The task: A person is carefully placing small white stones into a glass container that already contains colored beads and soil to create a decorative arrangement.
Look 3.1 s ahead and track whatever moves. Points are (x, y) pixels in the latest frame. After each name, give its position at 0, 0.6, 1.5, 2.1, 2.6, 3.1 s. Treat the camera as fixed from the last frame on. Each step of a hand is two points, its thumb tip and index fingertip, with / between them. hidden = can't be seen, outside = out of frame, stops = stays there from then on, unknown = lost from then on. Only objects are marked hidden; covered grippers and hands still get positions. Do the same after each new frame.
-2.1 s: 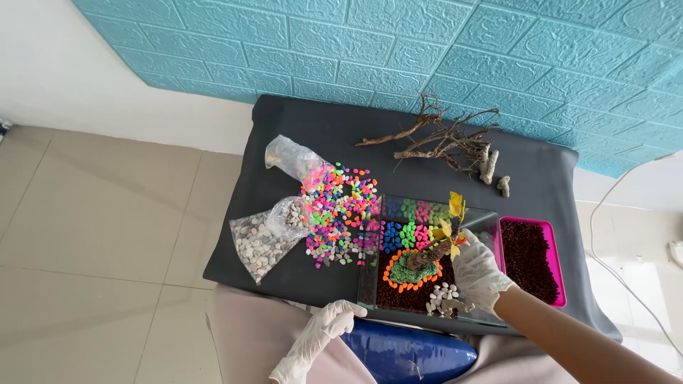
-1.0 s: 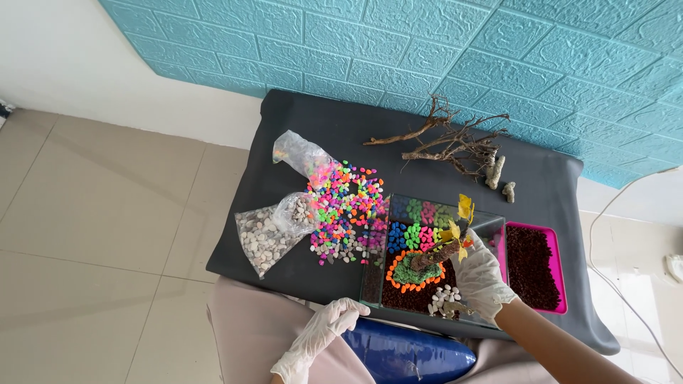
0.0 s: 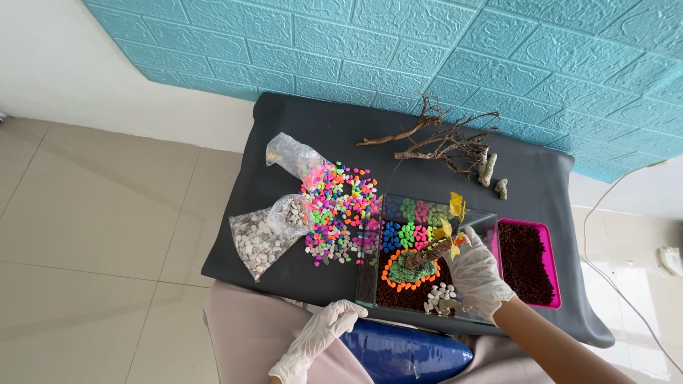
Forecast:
right hand: (472, 261)/(448, 250) (472, 261)/(452, 245) (477, 262)/(487, 271) (467, 258)/(455, 241) (465, 263)/(454, 247) (486, 239)/(496, 254)

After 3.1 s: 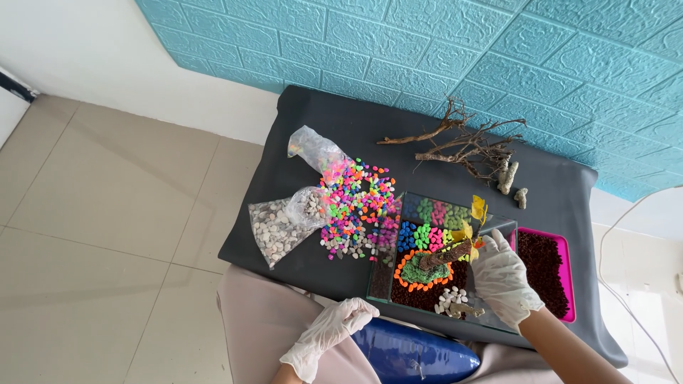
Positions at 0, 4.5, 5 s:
right hand: (502, 246)/(511, 262) (515, 286)/(519, 262) (521, 287)/(523, 260)

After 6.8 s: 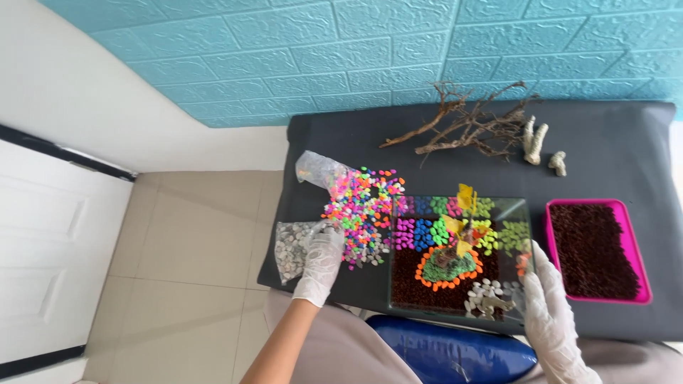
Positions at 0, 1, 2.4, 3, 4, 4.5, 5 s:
handful of white stones: hidden hidden (445, 355) (418, 320) (398, 312) (393, 308) (331, 293)
left hand: (322, 234)/(328, 233) (343, 223)/(344, 231) (449, 365)/(462, 349) (392, 289)/(420, 262) (385, 283)/(411, 259) (379, 278)/(400, 256) (319, 275)/(324, 254)
right hand: (531, 276)/(537, 245) (537, 277)/(541, 246) (463, 311)/(449, 295) (414, 292)/(413, 267) (403, 327)/(388, 314) (402, 309)/(388, 299) (438, 297)/(428, 294)

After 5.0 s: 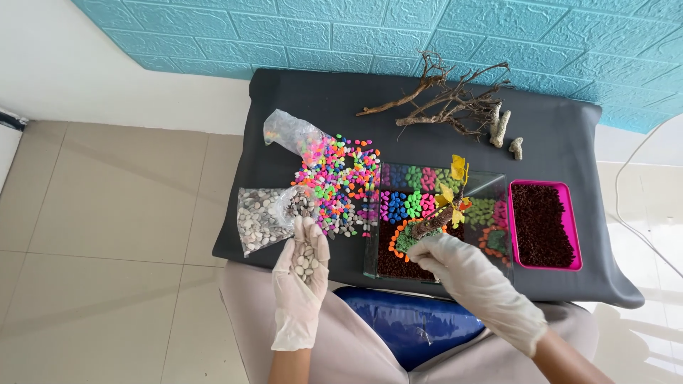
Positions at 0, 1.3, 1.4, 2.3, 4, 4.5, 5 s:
handful of white stones: (305, 261) (332, 269) (333, 269) (339, 273) (341, 295) (358, 300) (364, 303)
left hand: (294, 242)/(298, 219) (319, 245)/(332, 225) (321, 245)/(333, 226) (323, 248)/(337, 227) (336, 271)/(336, 282) (350, 269)/(351, 278) (351, 267)/(362, 258)
right hand: (420, 263)/(409, 261) (391, 268)/(377, 270) (391, 266)/(382, 269) (389, 267)/(383, 272) unknown

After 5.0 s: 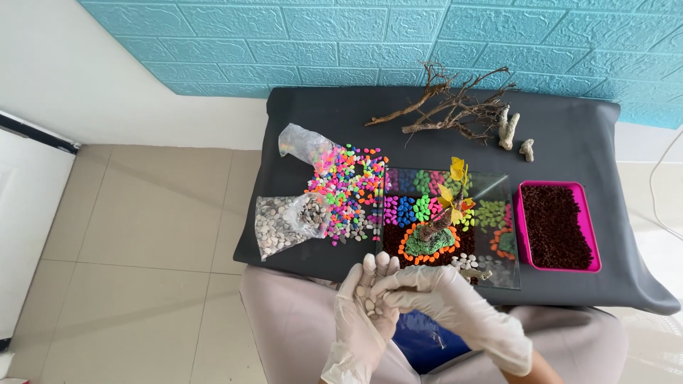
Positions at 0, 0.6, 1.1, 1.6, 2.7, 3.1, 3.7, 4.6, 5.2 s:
handful of white stones: (372, 301) (349, 271) (366, 276) (371, 277) (369, 279) (369, 278) (364, 277) stops
left hand: (360, 266)/(370, 258) (336, 241)/(339, 241) (356, 243)/(362, 242) (360, 245)/(368, 241) (357, 246)/(365, 242) (357, 246)/(365, 244) (353, 245)/(360, 241) stops
right hand: (386, 302)/(374, 294) (416, 270)/(405, 272) (414, 276)/(410, 279) (418, 273)/(410, 276) (433, 278)/(437, 278) (430, 274)/(427, 279) (415, 270)/(401, 278) (417, 270)/(401, 278) (414, 266)/(405, 272)

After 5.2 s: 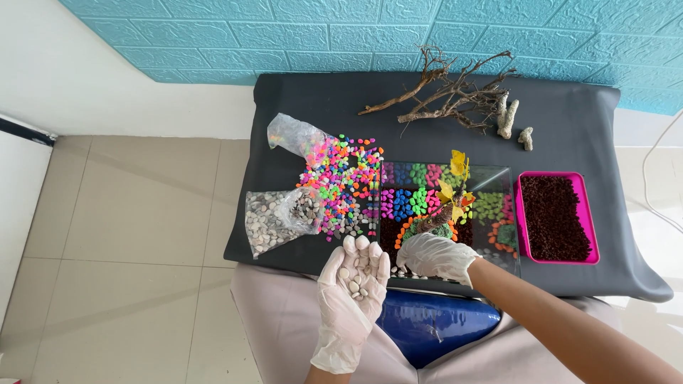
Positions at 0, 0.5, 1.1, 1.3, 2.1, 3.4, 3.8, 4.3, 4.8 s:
handful of white stones: (356, 279) (356, 279) (363, 286) (359, 288) (362, 285) (333, 281) (336, 282) stops
left hand: (342, 247)/(350, 244) (339, 246)/(351, 238) (339, 264)/(357, 236) (341, 272)/(348, 244) (349, 263)/(361, 249) (318, 262)/(325, 248) (322, 263)/(328, 249) (322, 262)/(331, 249) (324, 260)/(334, 246)
right hand: (408, 261)/(399, 267) (410, 253)/(399, 257) (367, 320)/(356, 297) (348, 360)/(345, 333) (369, 316)/(361, 314) (451, 264)/(431, 269) (447, 267)/(424, 271) (449, 263)/(431, 270) (453, 260)/(440, 267)

